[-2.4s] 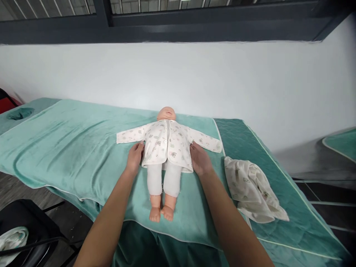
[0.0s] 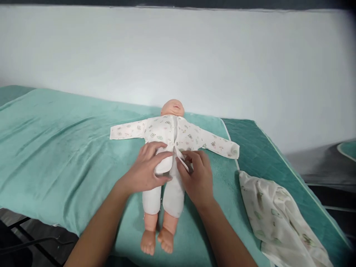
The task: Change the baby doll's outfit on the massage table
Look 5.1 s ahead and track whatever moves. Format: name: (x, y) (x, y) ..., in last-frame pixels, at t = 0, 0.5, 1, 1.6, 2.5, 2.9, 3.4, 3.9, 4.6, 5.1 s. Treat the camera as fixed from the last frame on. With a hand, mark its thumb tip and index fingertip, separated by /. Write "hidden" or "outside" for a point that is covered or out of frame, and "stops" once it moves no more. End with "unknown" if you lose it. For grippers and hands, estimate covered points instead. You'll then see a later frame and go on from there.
white printed baby shirt: (174, 138) (172, 135) (171, 146) (169, 137) stops
white printed baby pants: (281, 222) (281, 222) (281, 222) (269, 211) (177, 245) hidden hidden hidden outside outside
left hand: (168, 175)/(175, 154) (137, 139)/(138, 142) (113, 149)/(111, 151) (136, 218)/(138, 216) outside/(149, 247) unknown
right hand: (179, 160)/(180, 154) (194, 152)/(193, 154) (228, 171)/(230, 165) (281, 247)/(292, 226) unknown

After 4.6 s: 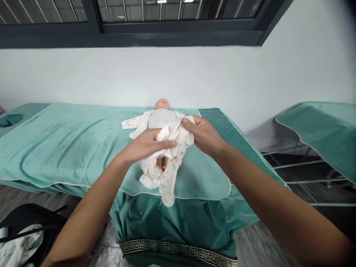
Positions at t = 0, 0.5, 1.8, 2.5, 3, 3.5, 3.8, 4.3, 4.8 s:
white printed baby pants: (167, 157) (166, 162) (165, 156) (164, 177) (167, 173) (167, 165) (167, 153) (172, 153) (170, 148)
left hand: (176, 142)/(172, 144) (173, 138)/(173, 136) (168, 137)/(171, 135) unknown
right hand: (179, 121)/(177, 130) (171, 135)/(168, 140) (172, 136)/(165, 135) (171, 163)/(168, 162) (181, 156)/(177, 155) (181, 150)/(181, 150) (181, 140)/(180, 141) (184, 141)/(181, 139) (183, 134)/(181, 134)

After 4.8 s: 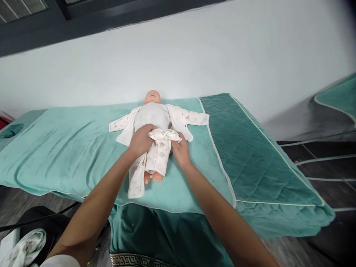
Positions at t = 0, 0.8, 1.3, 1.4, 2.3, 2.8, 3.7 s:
white printed baby pants: (154, 156) (143, 153) (143, 149) (142, 150) (145, 151) (146, 148) (148, 156)
left hand: (154, 136)/(158, 134) (142, 134)/(143, 132) (142, 138)/(144, 134) (141, 136)/(143, 133) (141, 136)/(141, 134) (139, 141)/(147, 134) (139, 147)/(143, 142)
right hand: (171, 137)/(170, 136) (141, 139)/(146, 136) (144, 127)/(149, 129) (142, 132)/(146, 131) (141, 139)/(140, 137) (144, 136)/(141, 133) (144, 145)/(143, 143)

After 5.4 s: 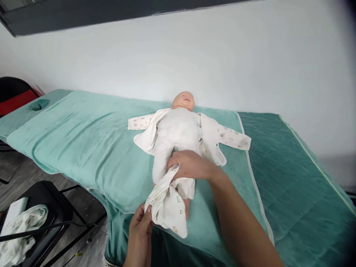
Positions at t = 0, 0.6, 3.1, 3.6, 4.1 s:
white printed baby pants: (170, 199) (171, 198) (169, 166) stops
left hand: (154, 205)/(158, 204) (151, 196)/(156, 198) (154, 139)/(156, 140) (155, 139)/(156, 139) (147, 131)/(147, 131)

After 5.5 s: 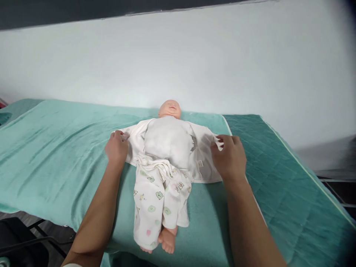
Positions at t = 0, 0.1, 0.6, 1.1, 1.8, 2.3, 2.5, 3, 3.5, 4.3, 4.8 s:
white printed baby pants: (160, 197) (160, 197) (159, 199) (162, 187) (162, 180) (162, 181) (163, 180) (164, 184) (164, 182) (161, 185) (163, 180)
left hand: (123, 139)/(124, 135) (126, 138)/(127, 134) (151, 173)/(151, 167) (151, 145)/(147, 144) (147, 139)/(145, 141) (153, 146)/(152, 149) (152, 147)/(153, 145) (150, 147)/(151, 145) (149, 149)/(153, 146) (152, 138)/(153, 141) (154, 133)/(152, 138)
right hand: (213, 144)/(213, 140) (198, 144)/(197, 144) (164, 179)/(173, 176) (182, 155)/(182, 159) (186, 150)/(188, 145) (185, 153)/(186, 149) (183, 153)/(185, 147) (185, 150)/(187, 145) (189, 143)/(189, 143) (178, 146)/(184, 146) (175, 130)/(181, 134)

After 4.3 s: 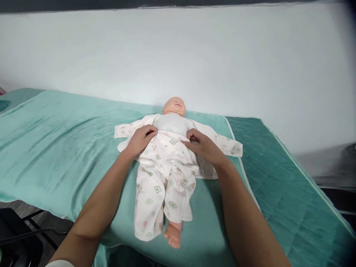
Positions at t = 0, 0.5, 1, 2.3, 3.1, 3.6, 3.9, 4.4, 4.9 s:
baby doll: (169, 155) (169, 155) (169, 155) (169, 150) (168, 152) (170, 152) (172, 148) (170, 151) (172, 153)
white printed baby pants: (165, 179) (166, 174) (167, 173) (164, 169) (165, 170) (168, 170) (172, 169) (168, 169) (169, 172)
left hand: (157, 132)/(157, 135) (159, 128)/(157, 133) (158, 123)/(154, 127) (156, 117)/(154, 119) (150, 133)/(153, 132) (153, 144)/(156, 138) (158, 140)/(158, 138) (160, 134)/(161, 133) unknown
right hand: (183, 141)/(189, 142) (181, 125)/(186, 130) (181, 126)/(185, 130) (187, 124)/(188, 129) (189, 147)/(187, 143) (184, 144)/(181, 139) (185, 136)/(181, 133) (183, 139)/(179, 136) (182, 138)/(182, 137)

